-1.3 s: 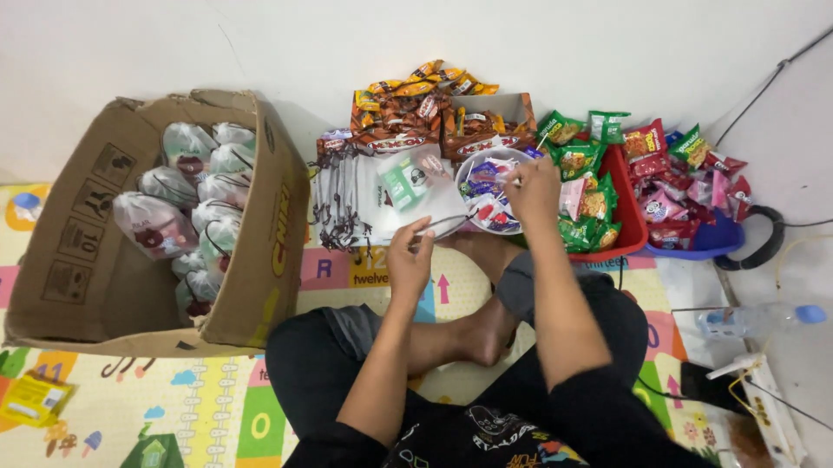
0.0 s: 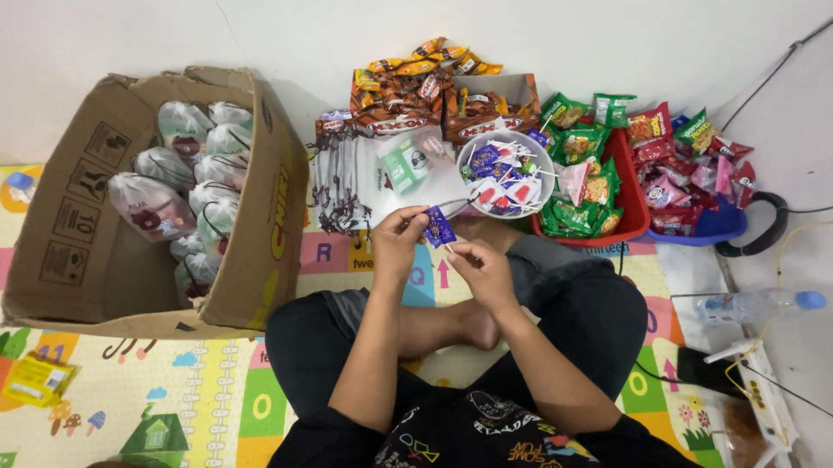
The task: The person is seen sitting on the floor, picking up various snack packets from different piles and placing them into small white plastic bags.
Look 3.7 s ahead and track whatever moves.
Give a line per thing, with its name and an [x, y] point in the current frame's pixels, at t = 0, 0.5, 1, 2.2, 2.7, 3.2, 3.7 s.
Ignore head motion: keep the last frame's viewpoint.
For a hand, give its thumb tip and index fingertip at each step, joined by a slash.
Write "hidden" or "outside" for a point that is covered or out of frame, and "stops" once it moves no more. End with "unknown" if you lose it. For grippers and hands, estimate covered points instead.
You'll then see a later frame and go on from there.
purple-wrapped lollipop: [439, 229] [449, 229] [397, 168] [395, 158] [395, 160] [395, 164] [394, 167]
left hand: [425, 215]/[425, 206] [424, 239]/[427, 221] [417, 238]/[421, 212] [395, 235]/[387, 219] [378, 228]/[376, 228] [341, 221]/[343, 221] [376, 232]/[375, 195]
right hand: [444, 256]/[449, 246] [459, 257]/[458, 252] [422, 207]/[424, 199] [468, 213]/[470, 204] [483, 214]/[479, 213] [518, 198]/[517, 197] [405, 228]/[402, 186]

